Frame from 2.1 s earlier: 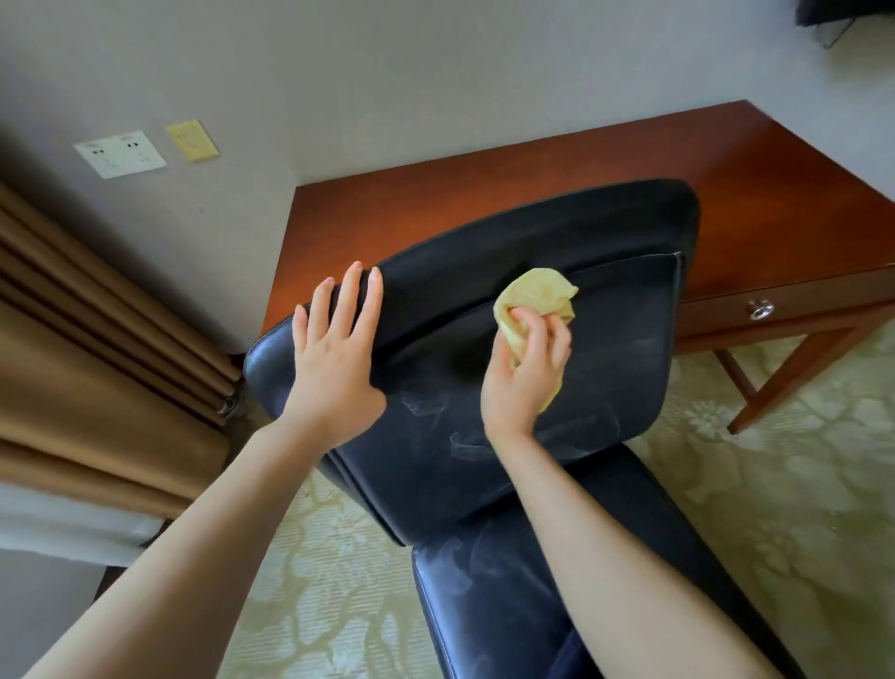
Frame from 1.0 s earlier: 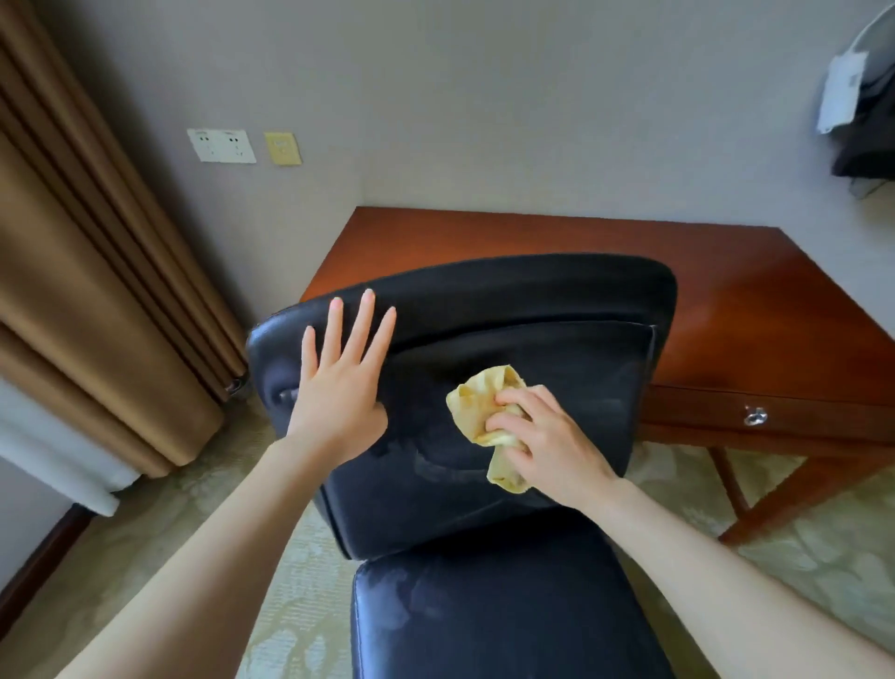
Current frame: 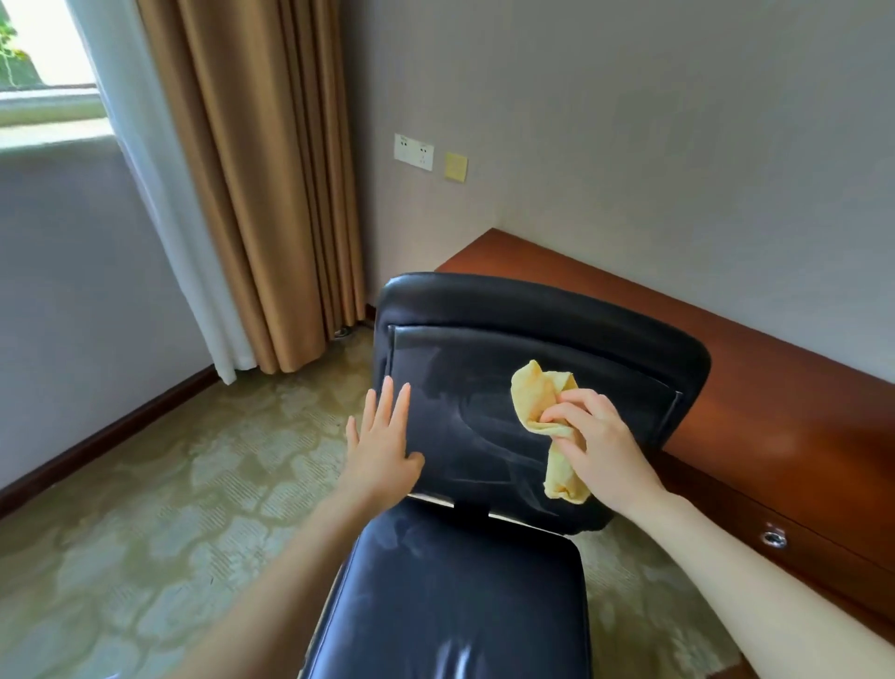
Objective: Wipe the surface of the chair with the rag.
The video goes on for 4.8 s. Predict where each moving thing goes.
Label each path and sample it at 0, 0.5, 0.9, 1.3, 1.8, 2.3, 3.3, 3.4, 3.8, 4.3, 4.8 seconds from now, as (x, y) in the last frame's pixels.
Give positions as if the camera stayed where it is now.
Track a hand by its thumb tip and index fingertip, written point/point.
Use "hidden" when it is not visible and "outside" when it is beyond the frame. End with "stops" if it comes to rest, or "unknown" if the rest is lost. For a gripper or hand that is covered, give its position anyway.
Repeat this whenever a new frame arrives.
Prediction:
yellow rag: (548, 417) (436, 332) (404, 365) (455, 409) (510, 437) (398, 384) (567, 455) (549, 437) (449, 381) (563, 458) (591, 435)
left hand: (410, 446)/(400, 377) (409, 446)/(380, 395) (444, 461)/(400, 426) (445, 472)/(412, 420) (466, 463)/(412, 422) (442, 470)/(407, 420) (473, 469)/(448, 422) (480, 469)/(454, 421) (475, 471)/(452, 417) stops
right hand: (554, 432)/(540, 417) (466, 350)/(445, 342) (431, 373)/(413, 371) (486, 403)/(478, 409) (539, 423)/(539, 431) (418, 383)/(401, 377) (587, 450)/(589, 453) (563, 429)/(562, 437) (461, 377)/(446, 380) (577, 451)/(581, 464) (607, 428)/(610, 437)

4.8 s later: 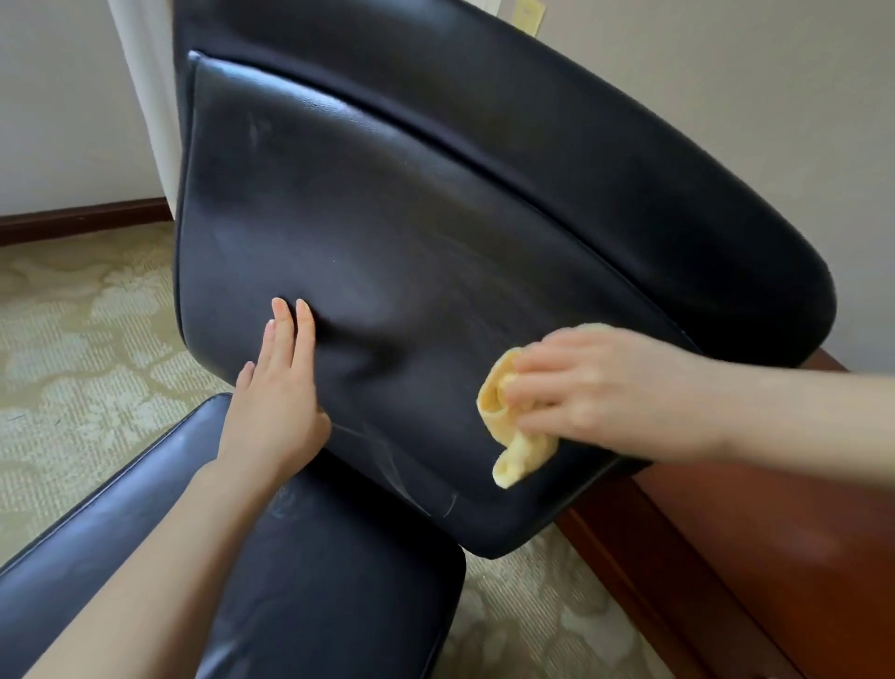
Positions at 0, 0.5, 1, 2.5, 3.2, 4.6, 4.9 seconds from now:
yellow rag: (515, 413) (283, 203) (453, 324) (559, 407) (232, 248) (410, 466) (198, 315)
left hand: (299, 404)/(294, 302) (316, 395)/(290, 298) (387, 411)/(352, 310) (366, 417)/(356, 304) (202, 406)/(190, 312) (245, 429)/(199, 343) (219, 427)/(181, 336)
right hand: (551, 411)/(550, 431) (303, 181)/(280, 176) (507, 310)/(484, 338) (587, 412)/(562, 411) (280, 244)/(262, 260) (445, 462)/(460, 451) (233, 298)/(226, 313)

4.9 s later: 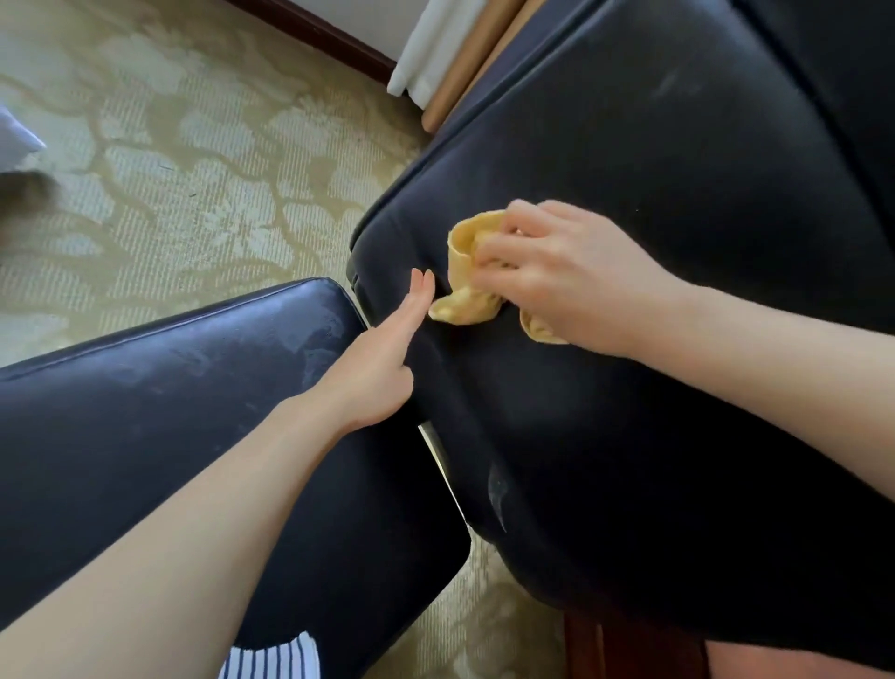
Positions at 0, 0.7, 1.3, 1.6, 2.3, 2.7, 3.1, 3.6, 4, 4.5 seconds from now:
yellow rag: (475, 266) (406, 348) (522, 522) (564, 398) (339, 207) (414, 393) (490, 531) (579, 479) (464, 394) (490, 559)
left hand: (392, 363)/(427, 261) (320, 380)/(348, 307) (401, 415)/(446, 316) (418, 398)/(459, 295) (294, 370)/(325, 282) (305, 409)/(345, 330) (408, 434)/(467, 350) (450, 407)/(541, 327) (400, 433)/(474, 361) (393, 498)/(468, 430)
right hand: (524, 277)/(497, 282) (424, 379)/(446, 395) (570, 550)/(570, 547) (614, 397)/(601, 407) (342, 248)/(357, 249) (432, 418)/(415, 399) (509, 585)/(500, 566) (611, 492)/(596, 497) (455, 417)/(454, 409) (500, 603)/(485, 580)

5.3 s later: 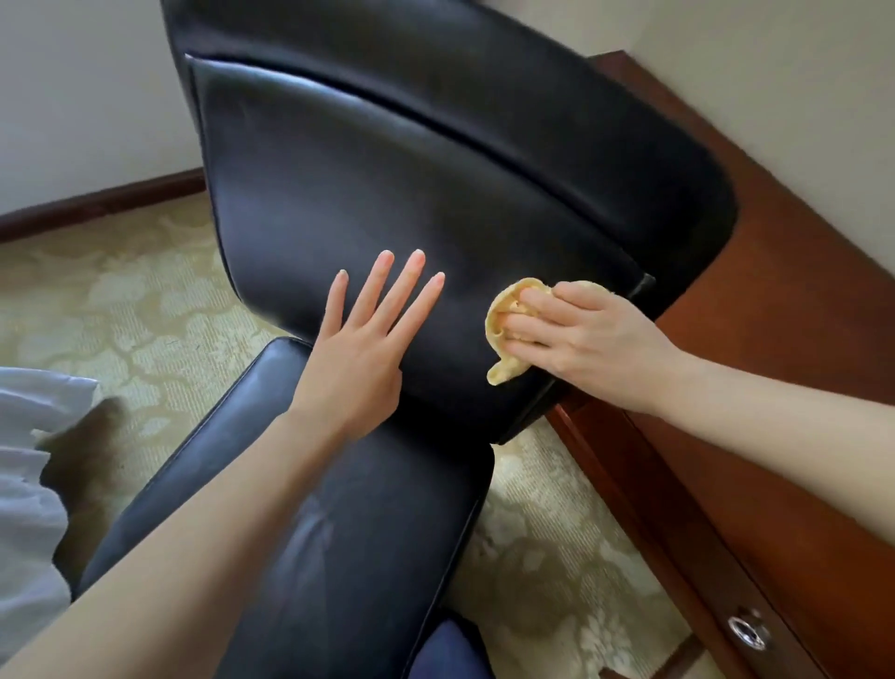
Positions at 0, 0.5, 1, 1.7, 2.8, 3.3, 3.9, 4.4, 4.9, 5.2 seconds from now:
yellow rag: (512, 325) (456, 49) (509, 78) (633, 118) (167, 45) (194, 189) (287, 260) (504, 100) (639, 101) (699, 157)
black leather office chair: (434, 252) (434, 252) (434, 252) (434, 252) (434, 252) (434, 252) (434, 252) (435, 272) (414, 256) (443, 283)
left hand: (365, 364)/(429, 275) (360, 288)/(383, 151) (382, 231)/(397, 80) (472, 261)/(499, 128) (102, 259)/(57, 149) (89, 351)/(90, 288) (124, 336)/(156, 326) (436, 108)/(452, 2) (565, 163)/(591, 37) (604, 208)/(660, 86)
right hand: (543, 334)/(522, 337) (471, 84)/(446, 70) (543, 116)/(508, 103) (655, 164)/(632, 103) (133, 91)/(152, 87) (185, 227)/(198, 225) (315, 271)/(329, 278) (535, 139)/(501, 153) (634, 122)/(618, 68) (692, 183)/(677, 133)

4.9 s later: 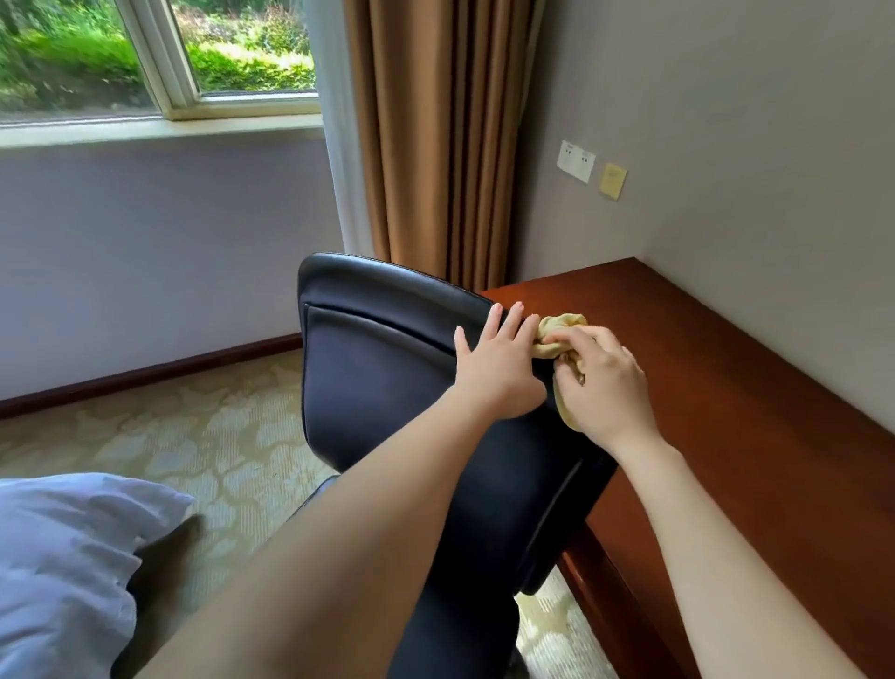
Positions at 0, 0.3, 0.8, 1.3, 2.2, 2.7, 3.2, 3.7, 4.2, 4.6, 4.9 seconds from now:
yellow rag: (562, 350) (595, 388) (687, 646) outside hidden outside hidden outside outside outside hidden
black leather office chair: (447, 420) (467, 445) (514, 561) outside outside outside outside outside outside outside outside
left hand: (521, 383)/(536, 311) (536, 417)/(572, 344) (576, 630)/(680, 540) outside unknown
right hand: (561, 361)/(547, 333) (593, 404)/(581, 373) (664, 648)/(670, 584) outside unknown

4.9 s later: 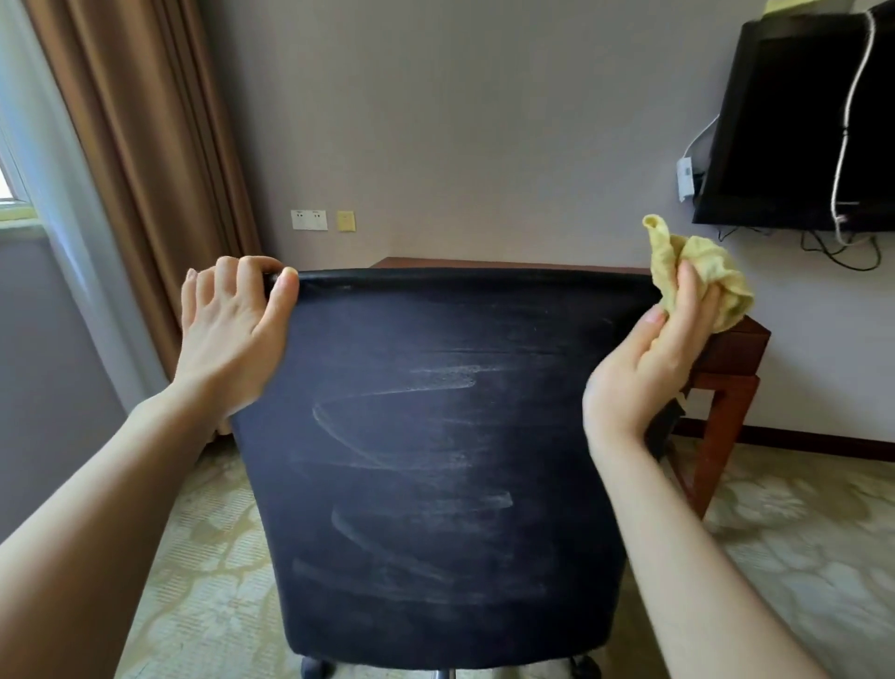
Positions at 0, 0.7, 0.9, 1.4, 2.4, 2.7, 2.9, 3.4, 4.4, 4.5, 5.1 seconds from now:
yellow rag: (695, 277) (436, 387) (486, 428) (560, 346) (550, 461) (576, 502) (570, 559) (564, 535) (519, 521) (509, 520) (553, 533)
left hand: (286, 272)/(281, 273) (277, 273)/(273, 269) (310, 282)/(282, 237) (458, 358)/(500, 275) (469, 413)/(482, 313) (581, 505)/(579, 488) (559, 492)/(579, 499) (506, 455)/(514, 484) (518, 430)/(542, 447) (484, 416)/(510, 430) (543, 465)/(555, 451)
right hand: (663, 312)/(684, 271) (424, 388)/(389, 386) (468, 437)/(436, 446) (568, 359)/(527, 341) (553, 496)/(526, 493) (568, 494)/(549, 456) (578, 507)/(563, 460) (625, 488)/(621, 456) (530, 548)/(533, 540) (539, 511)/(557, 524) (546, 517)/(531, 471)

